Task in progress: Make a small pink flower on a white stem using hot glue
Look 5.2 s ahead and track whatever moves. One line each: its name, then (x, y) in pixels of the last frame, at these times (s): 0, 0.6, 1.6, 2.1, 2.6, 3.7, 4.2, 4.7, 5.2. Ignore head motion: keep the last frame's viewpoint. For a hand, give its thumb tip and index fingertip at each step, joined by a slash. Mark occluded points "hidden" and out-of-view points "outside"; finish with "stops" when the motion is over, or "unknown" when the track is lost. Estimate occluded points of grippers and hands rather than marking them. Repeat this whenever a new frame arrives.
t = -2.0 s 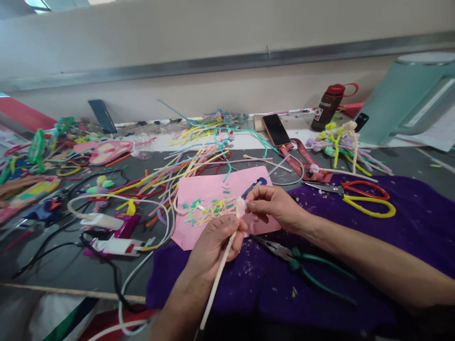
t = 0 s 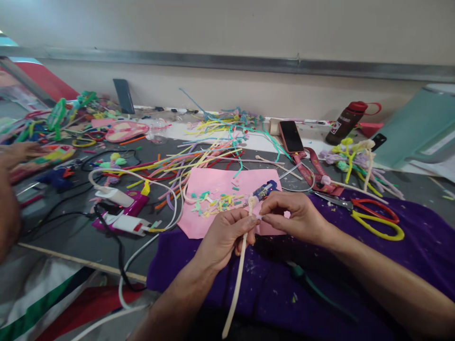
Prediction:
small pink flower on a white stem: (246, 235) (247, 240) (249, 252) (248, 252) (248, 253) (248, 240) (252, 248) stops
left hand: (257, 217)/(253, 232) (262, 224)/(260, 236) (266, 234)/(264, 249) (267, 235)/(265, 249) (268, 235)/(265, 249) (261, 226)/(267, 241) (268, 235)/(271, 252) stops
right hand: (265, 218)/(261, 219) (279, 211)/(276, 215) (276, 223)/(271, 223) (275, 221)/(271, 222) (275, 222)/(269, 223) (277, 197)/(270, 203) (274, 244)/(260, 230) (271, 241)/(264, 233) (273, 236)/(266, 232)

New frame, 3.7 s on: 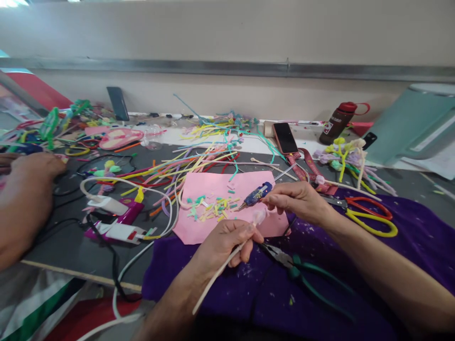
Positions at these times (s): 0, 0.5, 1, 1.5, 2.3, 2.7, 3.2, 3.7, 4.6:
small pink flower on a white stem: (242, 243) (246, 252) (247, 252) (247, 251) (246, 248) (244, 244) (244, 240) (237, 226) (236, 222)
left hand: (254, 229)/(262, 244) (261, 237)/(266, 255) (263, 239)/(266, 257) (262, 239)/(267, 255) (260, 233)/(265, 249) (257, 228)/(261, 239) (259, 229)/(256, 237) (242, 213)/(250, 216) (244, 213)/(250, 216)
right hand: (269, 200)/(263, 206) (267, 247)/(253, 233) (265, 243)/(258, 236) (267, 239)/(260, 235) (265, 235)/(256, 228) (265, 216)/(254, 197) (264, 205)/(269, 209) (266, 207)/(267, 210) (257, 226)/(257, 226)

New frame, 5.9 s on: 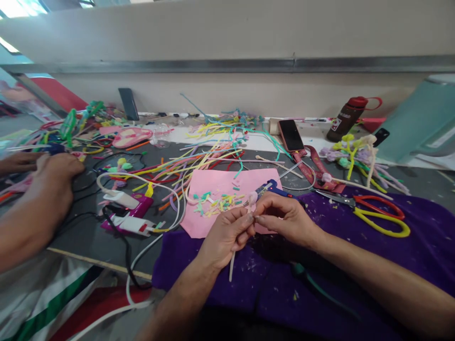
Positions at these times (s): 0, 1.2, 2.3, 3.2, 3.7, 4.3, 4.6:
small pink flower on a white stem: (243, 224) (240, 222) (248, 236) (250, 238) (249, 238) (244, 231) (243, 227)
left hand: (256, 215)/(252, 226) (250, 211)/(258, 225) (261, 223)/(270, 235) (264, 227)/(272, 241) (262, 228)/(272, 241) (255, 219)/(266, 229) (254, 216)/(264, 225)
right hand: (258, 220)/(258, 218) (273, 202)/(274, 206) (275, 214)/(271, 216) (273, 216)/(267, 219) (272, 214)/(268, 216) (278, 195)/(269, 193) (266, 209)/(266, 214)

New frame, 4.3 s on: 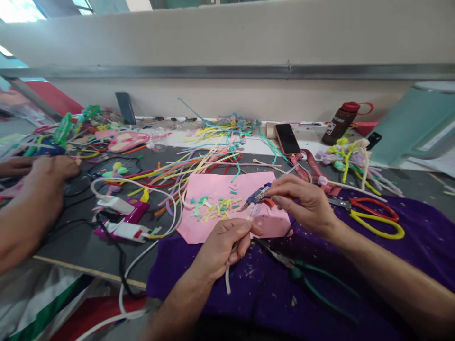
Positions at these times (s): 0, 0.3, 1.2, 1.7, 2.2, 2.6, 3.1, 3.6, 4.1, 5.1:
small pink flower on a white stem: (241, 236) (241, 232) (246, 232) (245, 232) (245, 232) (240, 235) (240, 236) (243, 234) (259, 226) (260, 220)
left hand: (252, 224)/(263, 234) (251, 221)/(262, 229) (256, 225)/(254, 244) (256, 226)/(254, 246) (255, 225)/(252, 247) (247, 219)/(258, 228) (249, 223)/(258, 236) (245, 218)/(257, 234) (264, 201)/(272, 195) (260, 207)/(260, 207)
right hand: (275, 200)/(266, 197) (264, 213)/(263, 219) (258, 215)/(258, 220) (256, 217)/(261, 224) (257, 217)/(261, 225) (258, 215)/(261, 221) (256, 217)/(257, 225) (256, 223)/(248, 219) (261, 216)/(262, 224) (268, 204)/(262, 205)

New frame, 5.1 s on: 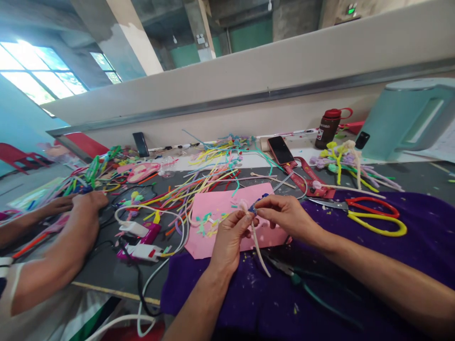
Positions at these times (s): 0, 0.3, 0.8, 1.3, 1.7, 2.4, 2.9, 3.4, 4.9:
left hand: (252, 217)/(253, 217) (255, 219)/(256, 222) (258, 221)/(257, 226) (257, 223)/(256, 226) (256, 221)/(253, 225) (258, 225)/(255, 231) stops
right hand: (257, 213)/(254, 215) (257, 216)/(256, 229) (258, 217)/(258, 228) (259, 223)/(261, 229) (263, 214)/(268, 227) (255, 222)/(255, 223) (255, 222)/(256, 222) (257, 221)/(259, 222) (257, 223)/(255, 225)

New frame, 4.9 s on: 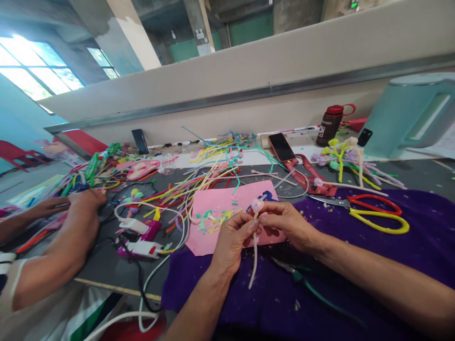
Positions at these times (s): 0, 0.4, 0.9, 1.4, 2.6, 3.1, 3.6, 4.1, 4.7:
right hand: (259, 220)/(256, 222) (259, 218)/(253, 215) (258, 217)/(255, 220) (259, 218)/(259, 228) (274, 196)/(267, 204) (268, 211)/(267, 211) (270, 204)/(273, 206) (267, 216)/(265, 212) (272, 203)/(273, 205)

